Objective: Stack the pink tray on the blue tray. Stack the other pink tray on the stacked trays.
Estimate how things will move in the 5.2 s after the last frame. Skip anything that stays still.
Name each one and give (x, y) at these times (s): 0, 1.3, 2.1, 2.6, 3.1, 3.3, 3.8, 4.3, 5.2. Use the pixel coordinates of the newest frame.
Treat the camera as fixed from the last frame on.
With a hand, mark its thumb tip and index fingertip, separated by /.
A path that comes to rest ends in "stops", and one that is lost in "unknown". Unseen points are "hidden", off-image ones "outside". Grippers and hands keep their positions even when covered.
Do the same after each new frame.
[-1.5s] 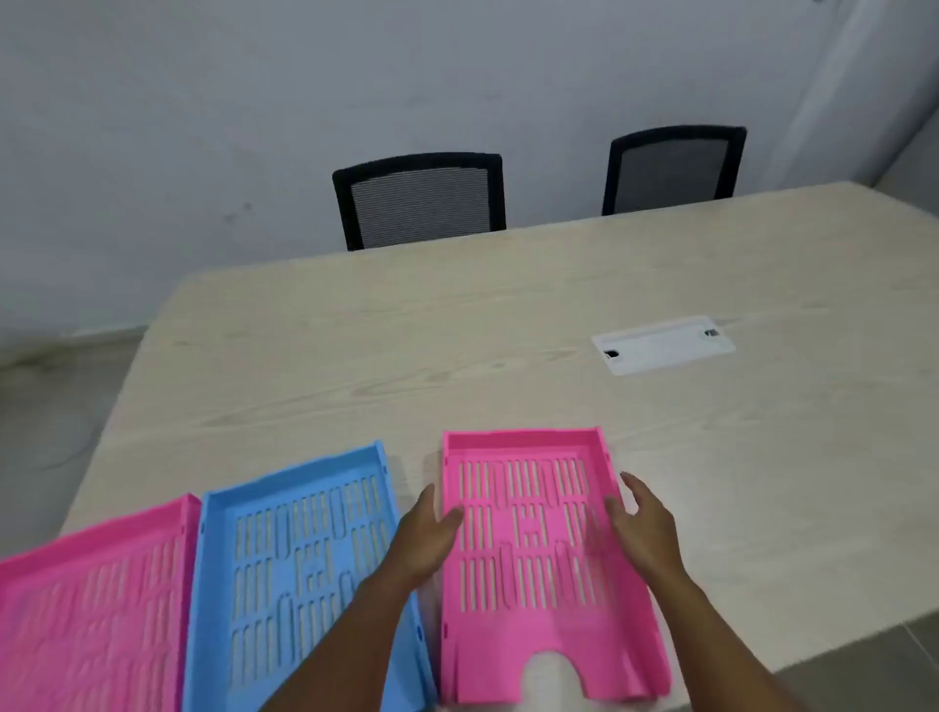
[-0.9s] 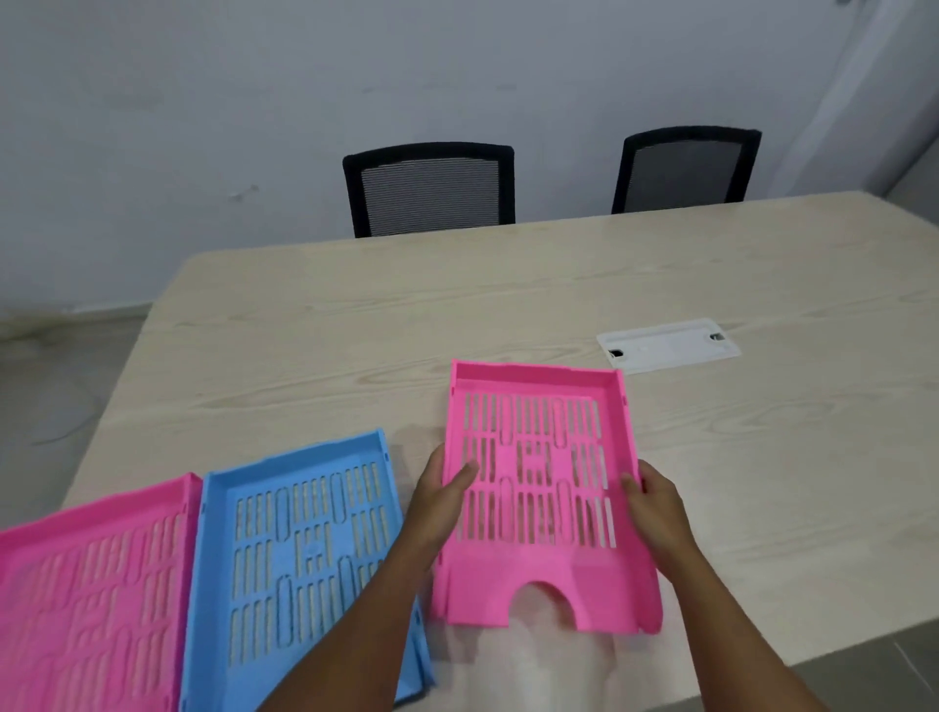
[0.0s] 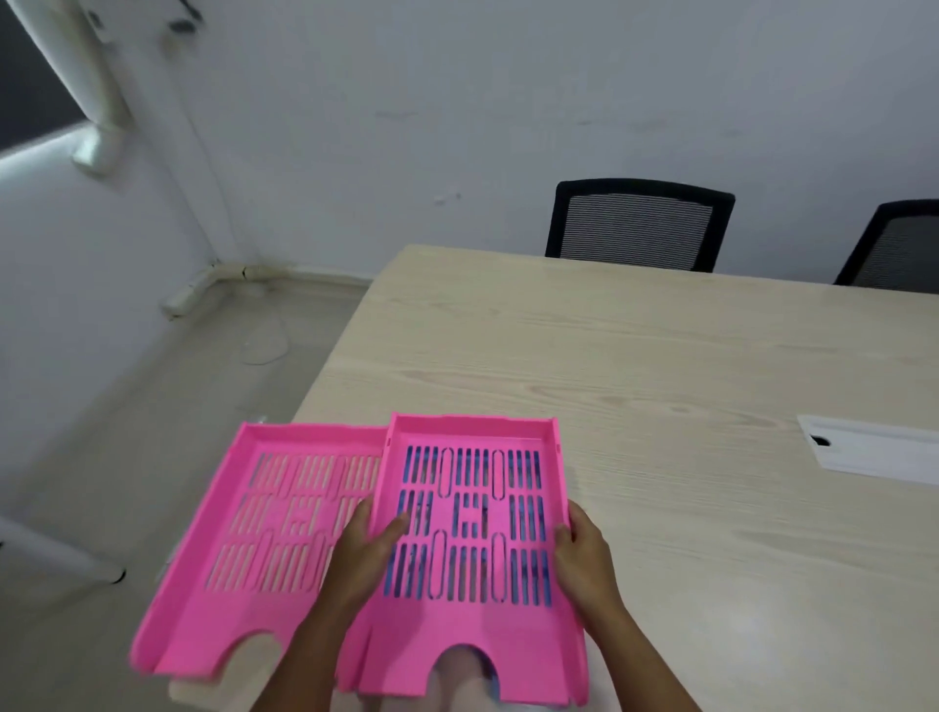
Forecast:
pink slotted tray: (469, 540) (552, 533) (556, 542) (556, 542) (556, 542) (556, 542) (556, 542) (556, 542) (488, 534)
blue slotted tray: (469, 555) (469, 555) (469, 555) (469, 555) hidden hidden hidden hidden (491, 548)
pink slotted tray: (291, 536) (291, 536) (288, 535) (309, 498) (482, 466) (543, 500) (568, 516) (572, 519) (486, 517)
left hand: (410, 508)/(376, 483) (465, 495)/(481, 478) (196, 530)/(178, 508) (209, 528)/(219, 516) (393, 465)/(384, 435) (465, 484)/(462, 463) (488, 507)/(487, 489) (484, 482)/(476, 469) (413, 528)/(408, 512)
right hand: (565, 528)/(543, 507) (654, 531)/(653, 508) (356, 521)/(374, 494) (379, 502)/(372, 479) (572, 495)/(558, 461) (642, 529)/(618, 502) (667, 541)/(646, 518) (684, 531)/(663, 518) (576, 490)/(547, 506)

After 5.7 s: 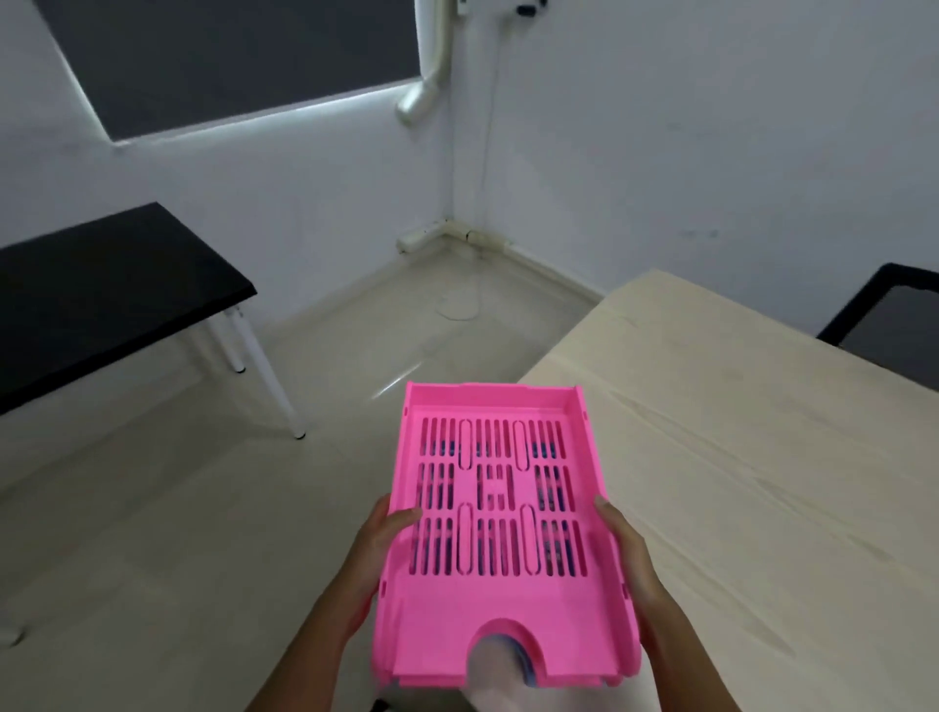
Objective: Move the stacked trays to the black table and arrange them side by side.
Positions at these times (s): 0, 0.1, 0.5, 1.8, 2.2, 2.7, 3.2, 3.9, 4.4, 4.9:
pink slotted tray: (497, 526) (449, 511) (240, 486) outside outside outside outside outside outside outside
blue slotted tray: (497, 540) (448, 524) (236, 497) hidden hidden outside stops
pink slotted tray: (497, 511) (453, 498) (249, 476) outside outside (59, 236) (149, 284) (131, 273) stops
left hand: (424, 511)/(424, 494) (369, 500)/(377, 487) (112, 501)/(140, 495) outside outside outside (61, 232)/(61, 247) (8, 207)/(0, 213) outside outside
right hand: (592, 497)/(559, 512) (532, 473)/(505, 492) (287, 419)/(277, 442) outside outside (65, 173)/(42, 164) (154, 215)/(141, 220) (104, 195)/(105, 203) outside/(7, 258) outside

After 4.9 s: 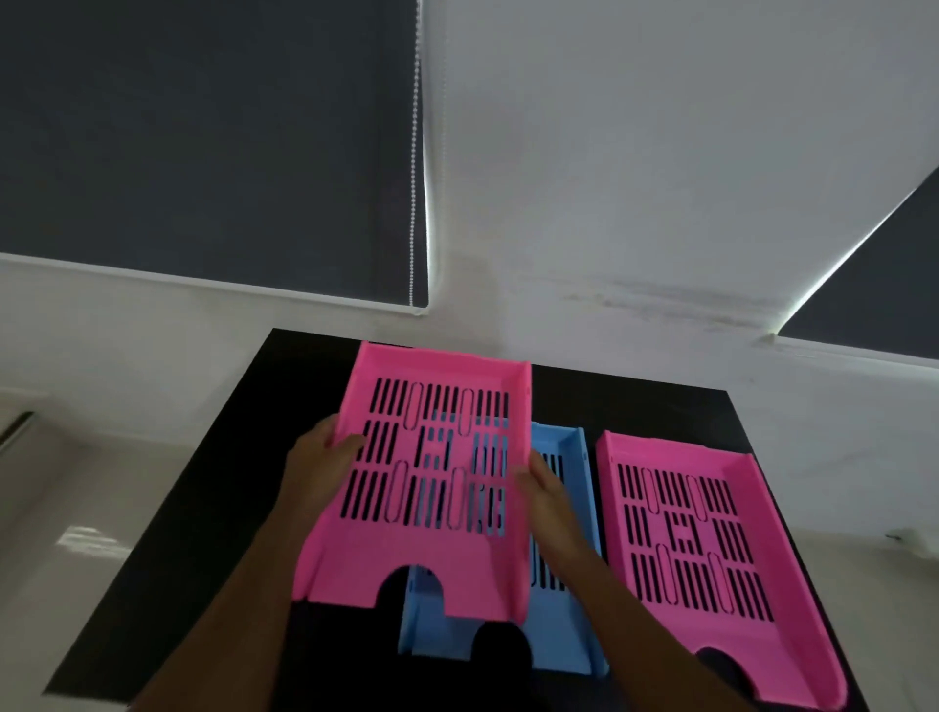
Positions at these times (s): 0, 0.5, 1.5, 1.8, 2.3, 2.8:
pink slotted tray: (431, 465) (292, 497) (303, 503) (337, 498) (352, 485) (371, 438)
blue slotted tray: (511, 539) (511, 539) (511, 539) (506, 526) (513, 516) (521, 468)
pink slotted tray: (691, 551) (691, 551) (691, 551) (691, 551) (674, 529) (668, 481)
left hand: (358, 445)/(367, 428) (205, 477)/(216, 475) (426, 518)/(390, 485) (434, 532)/(410, 483) (439, 523)/(419, 469) (452, 474)/(432, 427)
right hand: (511, 467)/(506, 444) (354, 496)/(356, 469) (597, 504)/(638, 508) (593, 539)/(615, 515) (603, 542)/(615, 510) (599, 486)/(611, 458)

